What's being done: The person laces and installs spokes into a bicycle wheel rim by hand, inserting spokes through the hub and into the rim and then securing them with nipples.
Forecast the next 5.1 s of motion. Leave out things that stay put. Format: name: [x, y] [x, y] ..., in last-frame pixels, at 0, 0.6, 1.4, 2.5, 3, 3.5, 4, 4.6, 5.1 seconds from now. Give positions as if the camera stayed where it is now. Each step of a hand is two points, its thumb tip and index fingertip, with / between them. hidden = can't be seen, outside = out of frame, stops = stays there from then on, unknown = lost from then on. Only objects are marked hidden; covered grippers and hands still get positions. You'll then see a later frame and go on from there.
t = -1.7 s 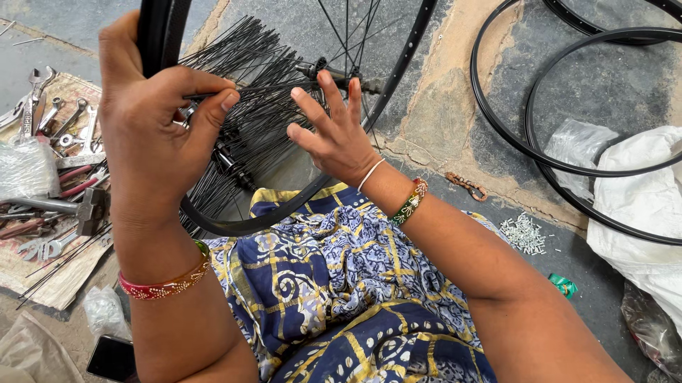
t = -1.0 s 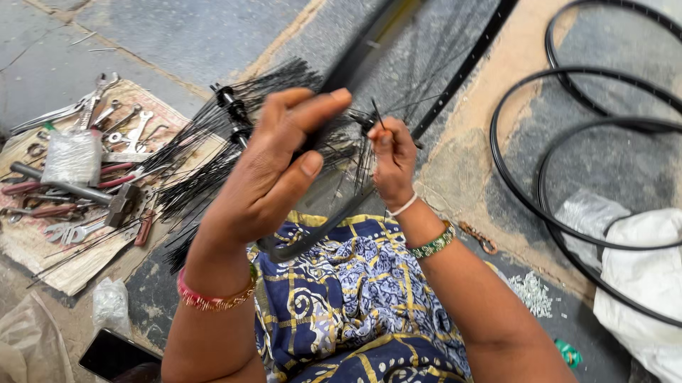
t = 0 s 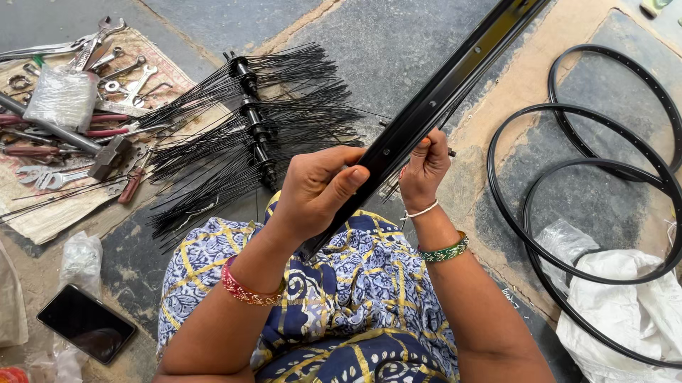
black bicycle wheel rim with hub and spokes: [413, 136] [417, 131] [415, 128] [419, 129] [415, 128] [415, 130] [417, 137] [408, 133] [428, 129]
left hand: [363, 171]/[378, 158] [374, 175]/[382, 166] [380, 178]/[379, 168] [375, 177]/[384, 170] [376, 175]/[383, 169] [377, 172]/[388, 166] [382, 149]/[400, 150] [404, 136]/[408, 136] [411, 138]/[397, 142]
right hand: [418, 139]/[413, 141] [415, 134]/[415, 132] [417, 131]/[418, 130] [419, 135]/[421, 135] [418, 135]/[418, 136] [412, 137]/[418, 135] [418, 132]/[420, 129] [432, 147]/[440, 126] [498, 284]/[509, 270]

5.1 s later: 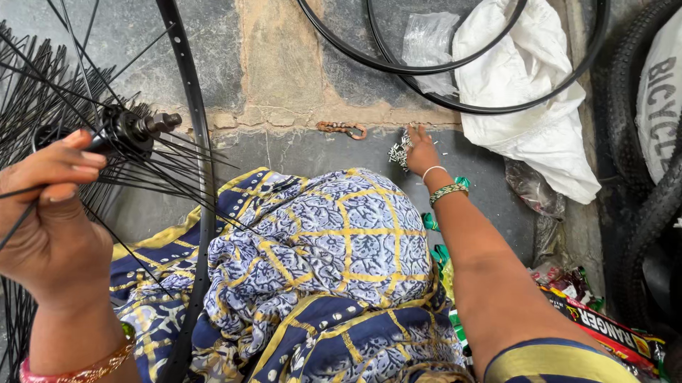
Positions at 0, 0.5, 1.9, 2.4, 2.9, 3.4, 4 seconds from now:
black bicycle wheel rim with hub and spokes: [101, 133] [96, 135] [130, 165] [123, 178] stops
left hand: [64, 189]/[85, 183] [82, 185]/[100, 178] [157, 160]/[163, 157] [157, 189]/[166, 171] stops

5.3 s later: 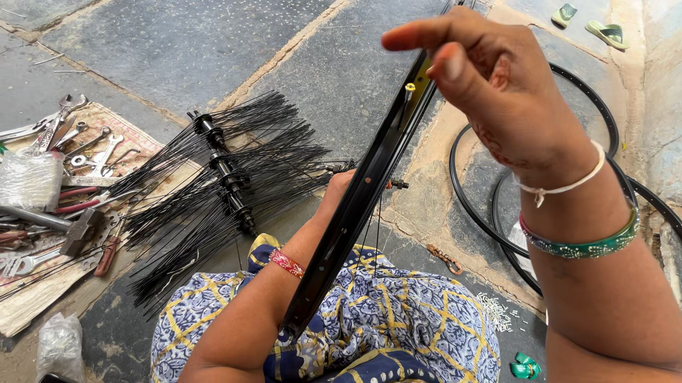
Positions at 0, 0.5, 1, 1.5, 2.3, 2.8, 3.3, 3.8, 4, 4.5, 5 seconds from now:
small silver spoke nipple: [409, 89] [404, 89] [399, 83] [419, 75] [431, 72] [420, 71] [418, 80] [416, 76] [414, 80] [415, 85] [398, 87]
small silver spoke nipple: hidden hidden [417, 244] [428, 238] [370, 249] [328, 256] [332, 260] [335, 261] [337, 261] [345, 259] [344, 256]
left hand: [376, 180]/[384, 183] [378, 186]/[384, 181] [372, 181]/[381, 181] [378, 173]/[381, 179] [384, 185]/[383, 183] [379, 176]/[381, 182] [374, 175]/[382, 183] [373, 176]/[384, 183] [373, 175]/[384, 183] [372, 172]/[386, 180] [368, 165]/[384, 174]
right hand: [426, 81]/[409, 61] [386, 119]/[422, 91] [416, 239]/[409, 226] [422, 239]/[436, 202] [325, 273]/[303, 251] [304, 284]/[329, 215] [310, 263]/[330, 242] [320, 278]/[313, 242] [306, 269]/[338, 239] [314, 274]/[353, 242] [305, 247]/[355, 244]

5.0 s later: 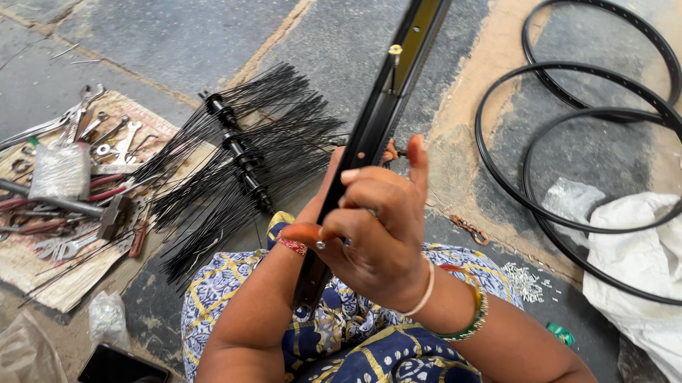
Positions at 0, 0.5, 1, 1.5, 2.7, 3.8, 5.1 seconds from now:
black bicycle wheel rim with hub and spokes: [364, 147] [393, 114] [388, 115] [383, 93] [380, 86] [401, 101] [401, 105]
left hand: [368, 141]/[385, 150] [292, 254]/[321, 224] [335, 157]/[307, 103] [345, 128]/[301, 83] [342, 139]/[301, 84] [344, 150]/[330, 145] [339, 145]/[322, 142]
right hand: [280, 236]/[330, 232] [329, 129]/[347, 125] [356, 210]/[369, 182] [335, 195]/[337, 169] [348, 203]/[359, 179] [356, 186]/[355, 144] [376, 154]/[380, 145]

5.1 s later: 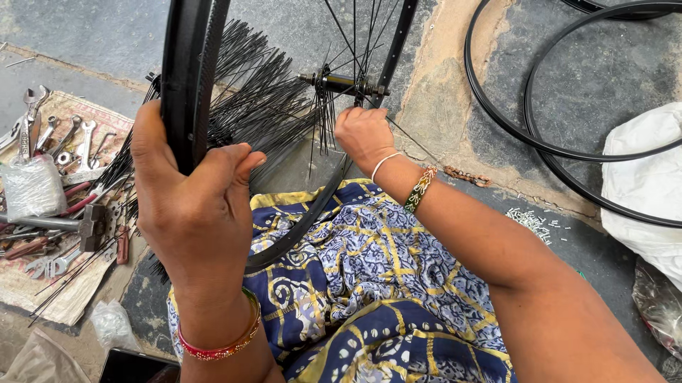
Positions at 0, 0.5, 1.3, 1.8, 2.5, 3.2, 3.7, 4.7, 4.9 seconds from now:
black bicycle wheel rim with hub and spokes: [330, 83] [328, 84] [320, 97] [329, 107] [328, 133] [333, 138] [300, 86] [287, 88] [279, 92]
small silver spoke nipple: hidden hidden hidden outside [333, 30] [355, 48] hidden hidden hidden
left hand: [262, 153]/[239, 154] [263, 148]/[238, 153] [276, 159]/[254, 153] [291, 137]/[292, 81] [288, 233]/[312, 196] [305, 244]/[315, 197] [221, 251]/[224, 226] [185, 246]/[179, 223] [184, 247]/[178, 222]
right hand: [351, 121]/[355, 109] [348, 131]/[349, 127] [335, 124]/[322, 115] [337, 117]/[327, 117] [333, 163]/[330, 156] [321, 180]/[316, 167] [550, 181]/[547, 179] [509, 173]/[517, 180] [506, 175]/[514, 181]

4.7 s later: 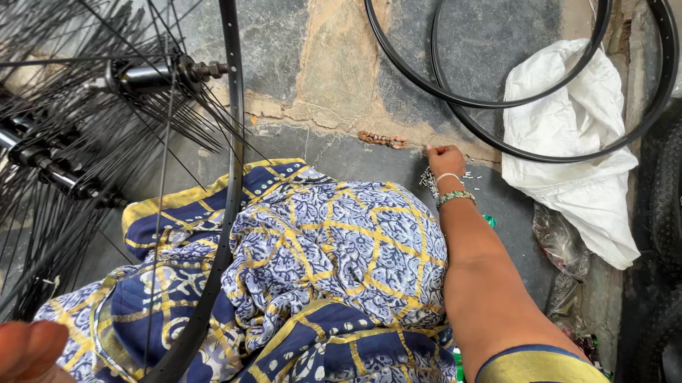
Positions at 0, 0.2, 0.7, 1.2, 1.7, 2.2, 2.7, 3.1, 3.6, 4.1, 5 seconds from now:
black bicycle wheel rim with hub and spokes: [149, 77] [139, 82] [155, 87] [156, 85] [138, 79] [72, 163] [73, 210] [56, 220] [60, 214] [67, 211] [82, 203]
small silver spoke nipple: hidden hidden hidden hidden hidden [366, 159] outside hidden hidden hidden hidden
left hand: [19, 328]/[6, 293] [20, 327]/[3, 292] [35, 329]/[11, 285] [22, 346]/[18, 308] [40, 343]/[44, 304] [97, 321]/[97, 249] [134, 315]/[141, 258] [132, 315]/[129, 254] [140, 310]/[132, 253] [139, 324]/[133, 296] [140, 324]/[130, 288]
right hand: [430, 145]/[438, 151] [428, 147]/[435, 152] [436, 149]/[441, 153] [426, 155]/[428, 146] [424, 148]/[430, 147] [384, 167]/[372, 157] outside outside outside outside outside

